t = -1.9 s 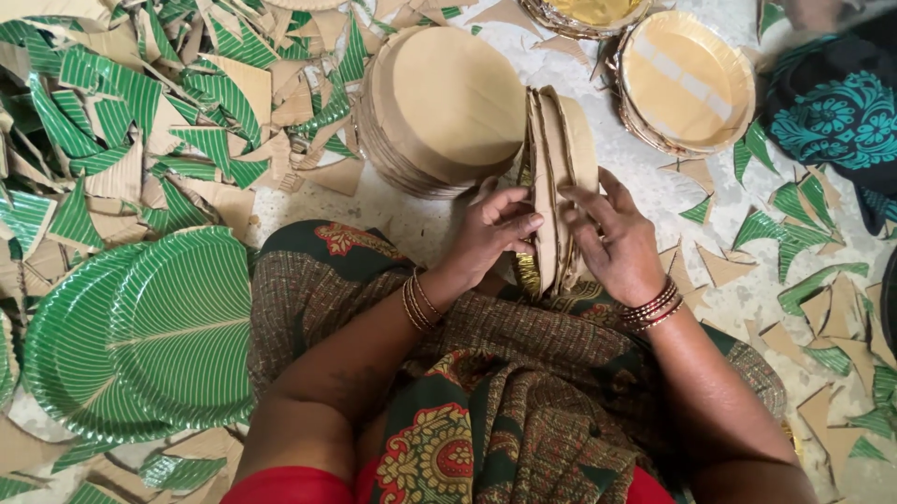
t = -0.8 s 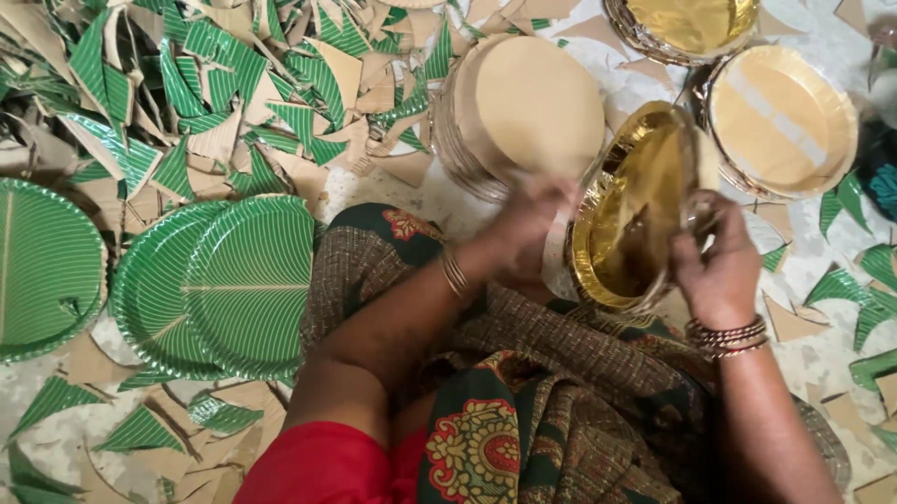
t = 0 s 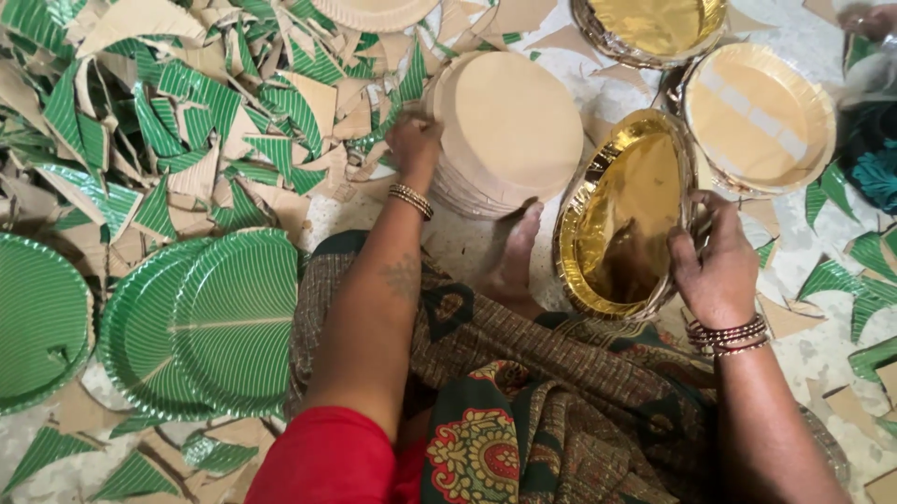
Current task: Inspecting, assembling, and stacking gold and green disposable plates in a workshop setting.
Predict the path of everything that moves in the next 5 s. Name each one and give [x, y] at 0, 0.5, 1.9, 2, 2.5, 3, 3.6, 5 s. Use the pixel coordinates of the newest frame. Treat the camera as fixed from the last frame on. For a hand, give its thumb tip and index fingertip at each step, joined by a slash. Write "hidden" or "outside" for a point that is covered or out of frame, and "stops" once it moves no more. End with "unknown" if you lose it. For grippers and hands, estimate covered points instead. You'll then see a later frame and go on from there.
stack of gold foil plates: [631, 214] [633, 248] [551, 193] [544, 206] [552, 219] [577, 230] [585, 228] [533, 229]
gold foil plate with brown back: hidden [653, 146] [559, 192] [550, 206] [560, 221] [589, 232] [602, 233] [689, 252]
left hand: [444, 127]/[435, 133] [606, 212]/[594, 206] [456, 185]/[476, 165] [469, 191]/[466, 163] [507, 201]/[497, 177] [518, 231]/[519, 183] [514, 239]/[525, 184] [467, 211]/[470, 201]
right hand: [679, 231]/[702, 196] [683, 230]/[711, 190] [634, 234]/[637, 213] [606, 252]/[613, 226] [542, 256]/[560, 218] [534, 207]/[527, 209] [548, 215]/[536, 207] [739, 224]/[740, 210]

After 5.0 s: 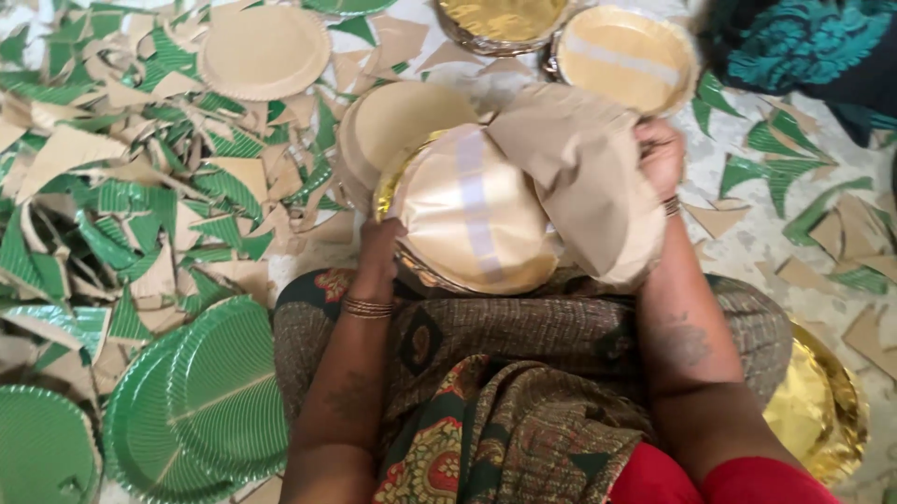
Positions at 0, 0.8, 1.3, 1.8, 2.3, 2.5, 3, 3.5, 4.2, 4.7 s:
stack of gold foil plates: [469, 217] [461, 216] [476, 211] [480, 212] [460, 217] [464, 221] [602, 231] [628, 297] [547, 306] [577, 183]
gold foil plate with brown back: [577, 179] outside [890, 404] [884, 411] [821, 398] [818, 405] outside stops
tan plate with tape stripe: [474, 207] [436, 207] [442, 200] [444, 200] [436, 210] [440, 216] [555, 229] [578, 293] [682, 264] [704, 347]
left hand: [402, 227]/[403, 217] [373, 238]/[373, 224] [376, 233]/[375, 229] [379, 233]/[377, 223] [369, 244]/[358, 221] [364, 246]/[362, 224] [444, 266]/[470, 247] [461, 287]/[481, 264] [452, 269]/[457, 264] [410, 248]/[431, 246]
right hand: [625, 134]/[619, 121] outside [735, 388]/[728, 374] [698, 376]/[704, 365] [705, 368]/[734, 351] [711, 374]/[739, 358] [782, 284]/[760, 265] [688, 266]/[714, 240] [878, 291]/[883, 275] [854, 363]/[835, 334]

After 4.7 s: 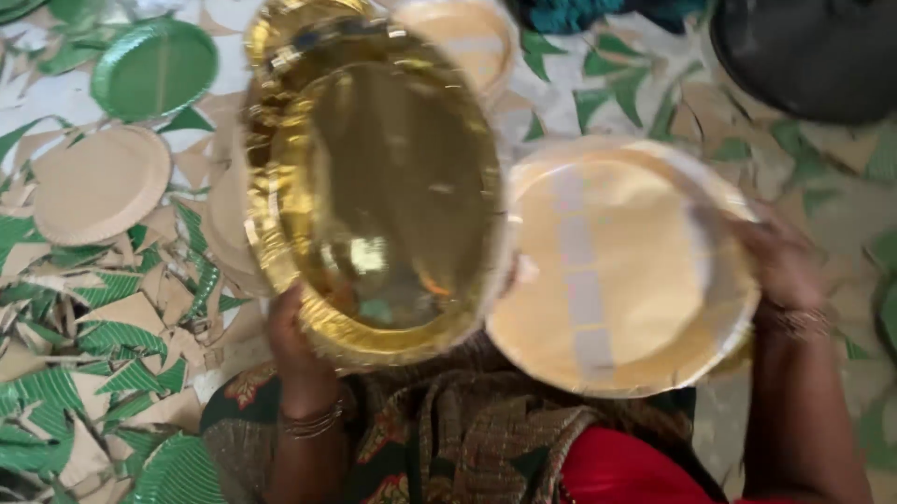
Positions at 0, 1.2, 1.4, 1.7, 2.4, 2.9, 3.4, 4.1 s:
stack of gold foil plates: [376, 193] [523, 267] [521, 267] [524, 227] [597, 103] [593, 96] stops
stack of gold foil plates: [462, 45] [462, 45] [462, 45] [462, 45] [462, 45] [471, 31] [432, 147] [445, 157]
tan plate with tape stripe: [462, 39] [462, 39] [462, 39] [462, 39] [462, 39] [473, 24] [434, 139] [519, 88]
left hand: [304, 293]/[327, 283] [408, 248]/[399, 224] [423, 279]/[360, 231] [370, 257]/[375, 243] [325, 249]/[338, 243] [357, 241]/[369, 239] [378, 241]/[386, 241] [428, 203]/[423, 202]
right hand: [741, 230]/[720, 210] [650, 244]/[639, 232] [640, 231]/[630, 219] [632, 188]/[626, 197] [602, 154]/[601, 145] [457, 116]/[461, 78] [442, 208]/[443, 198] [569, 90]/[575, 89]

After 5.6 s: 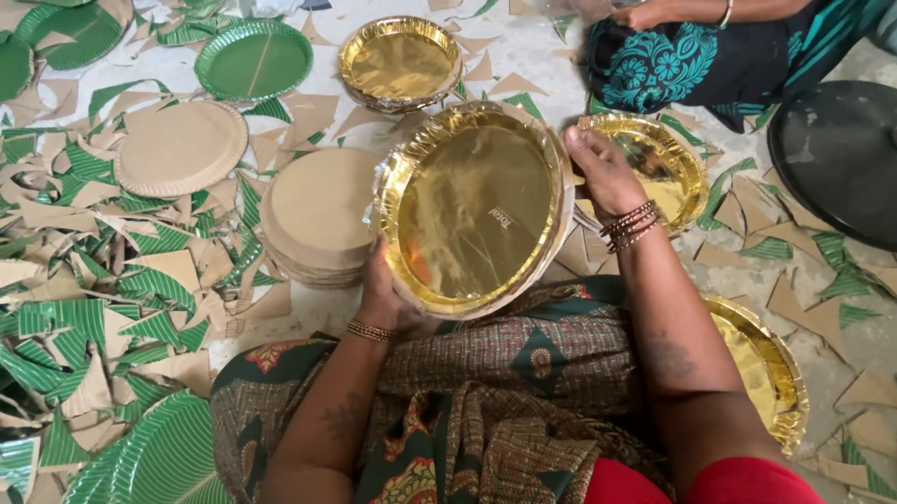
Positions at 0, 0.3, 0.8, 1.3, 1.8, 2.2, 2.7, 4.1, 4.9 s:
tall stack of brown-backed plates: [322, 214] [322, 214] [322, 214] [322, 214] [345, 213] [346, 200] [345, 180] [445, 232] [439, 210]
stack of gold foil plates: [474, 210] [464, 220] [474, 209] [570, 50] [564, 68] stops
left hand: [382, 229]/[400, 223] [385, 231]/[393, 227] [356, 228]/[377, 228] [300, 245]/[302, 246] [315, 235]/[311, 249] [301, 233]/[314, 230] [367, 220]/[364, 209] [410, 238]/[392, 214] [433, 241]/[422, 212]
right hand: [569, 136]/[559, 143] [521, 178]/[525, 166] [553, 189]/[554, 181] [605, 94]/[590, 103] [435, 192]/[446, 208] [450, 184]/[469, 182] [399, 205]/[398, 167] [446, 267]/[443, 208] [476, 244]/[469, 202]

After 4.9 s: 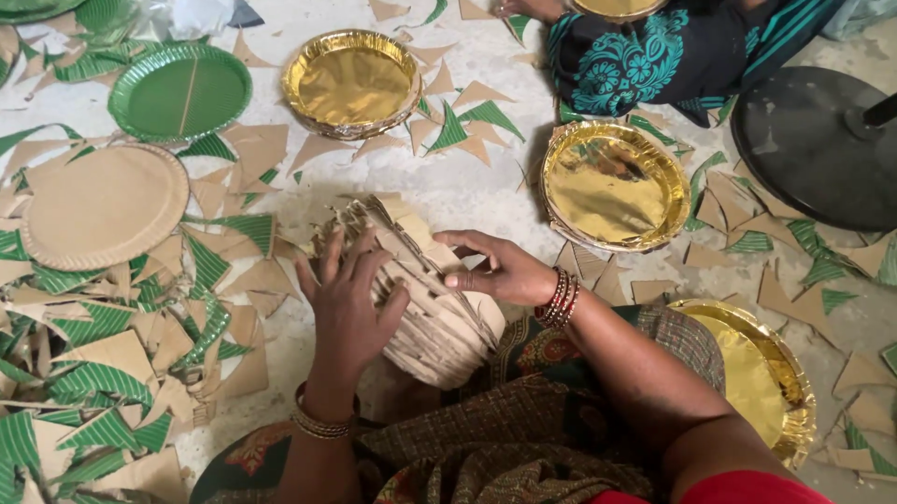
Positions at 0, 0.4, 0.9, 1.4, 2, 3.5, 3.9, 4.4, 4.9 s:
tall stack of brown-backed plates: [409, 290] [409, 288] [399, 287] [406, 285] [402, 286] [381, 299] [368, 314] [342, 323] [292, 328]
thin stack of gold foil plates: hidden hidden hidden hidden hidden [442, 247] [438, 244] [487, 171] [395, 196]
gold foil plate with brown back: hidden hidden hidden hidden hidden hidden [434, 245] [484, 172] [394, 194]
left hand: [402, 284]/[387, 254] [399, 291]/[404, 247] [400, 284]/[400, 243] [404, 285]/[405, 244] [405, 283]/[402, 241] [387, 252]/[379, 230] [358, 261]/[359, 220] [339, 284]/[319, 259] [335, 279]/[330, 255]
right hand: [448, 282]/[435, 237] [445, 288]/[431, 239] [456, 277]/[438, 235] [458, 274]/[443, 221] [445, 274]/[425, 243] [451, 261]/[432, 229] [463, 272]/[447, 208] [541, 160]/[553, 119] [496, 185]/[494, 162]

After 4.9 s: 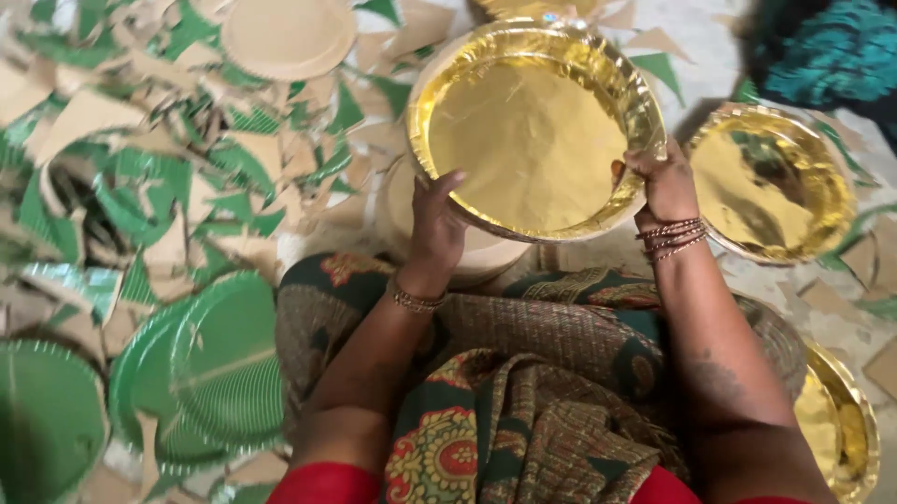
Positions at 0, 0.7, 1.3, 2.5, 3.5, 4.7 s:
thin stack of gold foil plates: [535, 130] [545, 193] [542, 191] [554, 187] [563, 192] [527, 210]
gold foil plate with brown back: [535, 127] [550, 193] [549, 191] [560, 185] [572, 190] hidden
left hand: [453, 187]/[455, 164] [517, 245]/[484, 175] [515, 255]/[489, 172] [487, 240]/[483, 173] [485, 235]/[480, 170] [451, 221]/[452, 201]
right hand: [638, 157]/[645, 134] [502, 230]/[494, 214] [510, 234]/[498, 217] [506, 227]/[494, 227] [514, 233]/[504, 231] unknown

